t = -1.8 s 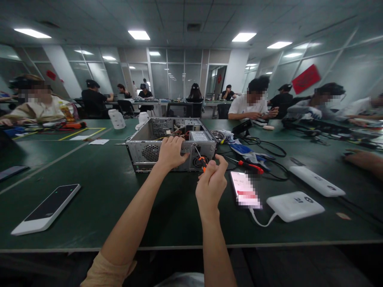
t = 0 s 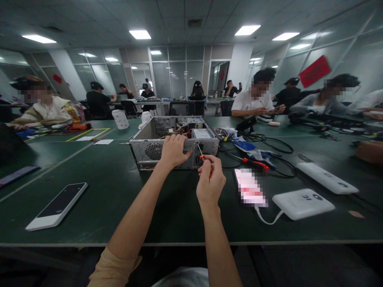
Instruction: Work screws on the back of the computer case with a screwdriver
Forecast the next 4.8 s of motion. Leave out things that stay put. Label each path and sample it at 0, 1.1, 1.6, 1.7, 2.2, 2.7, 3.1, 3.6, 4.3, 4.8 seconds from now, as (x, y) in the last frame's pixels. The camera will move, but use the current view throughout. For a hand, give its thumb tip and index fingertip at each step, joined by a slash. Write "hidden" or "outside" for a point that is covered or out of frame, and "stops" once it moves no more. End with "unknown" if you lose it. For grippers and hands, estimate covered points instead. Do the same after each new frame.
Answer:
right hand: (208, 161)/(204, 157) (199, 163)/(203, 163) (206, 160)/(207, 159) (202, 161)/(206, 163) (201, 160)/(205, 154) (200, 165)/(202, 164) (197, 161)/(203, 158) (203, 161)/(207, 163) (194, 160)/(204, 153) (200, 163)/(201, 159)

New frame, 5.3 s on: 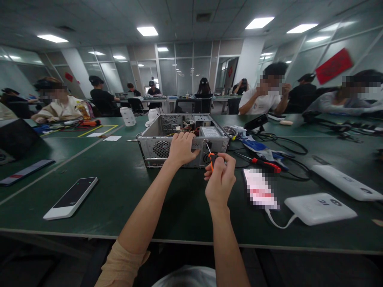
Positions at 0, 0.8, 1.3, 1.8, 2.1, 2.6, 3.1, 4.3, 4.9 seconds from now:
right hand: (219, 158)/(216, 155) (221, 160)/(211, 155) (211, 160)/(210, 158) (214, 159)/(211, 155) (213, 160)/(217, 157) (207, 167)/(203, 165) (213, 159)/(211, 159) (206, 164)/(209, 163) (205, 158)/(203, 161)

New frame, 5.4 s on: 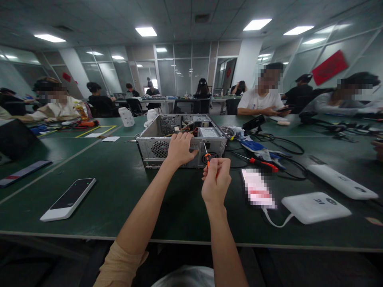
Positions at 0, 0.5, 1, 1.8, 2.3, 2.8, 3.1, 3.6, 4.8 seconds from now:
right hand: (214, 159)/(211, 163) (206, 161)/(206, 163) (208, 161)/(211, 162) (204, 162)/(206, 164) (204, 163)/(204, 161) (206, 161)/(206, 156) (209, 162)/(213, 155) (206, 167)/(202, 162) (205, 167)/(200, 161)

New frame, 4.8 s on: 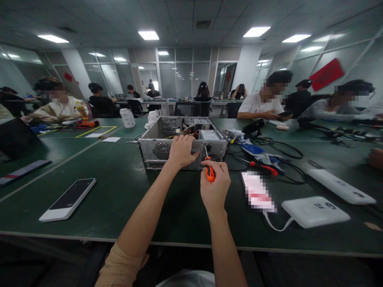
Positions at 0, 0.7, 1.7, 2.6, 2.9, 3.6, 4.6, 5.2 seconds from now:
right hand: (206, 170)/(201, 163) (209, 162)/(212, 164) (209, 161)/(202, 162) (209, 168)/(205, 166) (206, 166)/(203, 164) (207, 163)/(212, 165) (209, 162)/(207, 158) (207, 170)/(202, 166)

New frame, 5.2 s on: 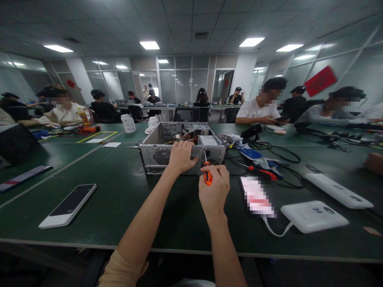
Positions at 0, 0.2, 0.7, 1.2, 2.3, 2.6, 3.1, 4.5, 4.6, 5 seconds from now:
orange and black screwdriver: (208, 171) (207, 171) (212, 170) (208, 170) (209, 169) (207, 170) (214, 169) (210, 171) (210, 170) (228, 182)
right hand: (206, 175)/(201, 171) (207, 177)/(199, 173) (211, 165)/(211, 165) (207, 175)/(201, 170) (208, 168)/(205, 164) (205, 173)/(204, 168) (211, 167)/(210, 165) (210, 168)/(208, 170) (211, 168)/(208, 171) (226, 183)/(229, 174)

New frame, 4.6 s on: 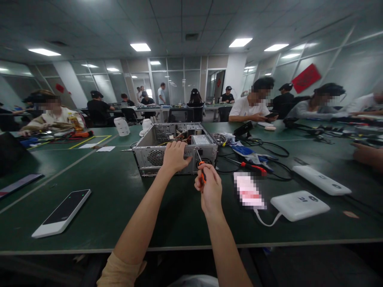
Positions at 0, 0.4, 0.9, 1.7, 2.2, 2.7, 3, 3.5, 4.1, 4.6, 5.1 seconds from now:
orange and black screwdriver: (202, 168) (221, 179) (219, 188) (215, 188) (210, 190) (209, 191) (208, 191) (208, 191) (206, 193) (197, 188) hidden
left hand: (190, 156)/(186, 147) (190, 156)/(188, 145) (203, 178)/(206, 176) (199, 171)/(201, 170) (190, 166)/(193, 160) (190, 170)/(193, 163) (191, 171)/(193, 164) (192, 173)/(194, 166) (195, 177)/(197, 174) (198, 179)/(197, 172) (198, 181)/(197, 173)
right hand: (203, 166)/(200, 169) (219, 180)/(221, 170) (219, 189)/(215, 183) (214, 190)/(211, 184) (209, 192)/(205, 185) (208, 192)/(204, 186) (207, 193)/(203, 187) (208, 193)/(204, 187) (207, 197)/(207, 188) (200, 192)/(198, 190) (201, 191)/(198, 190)

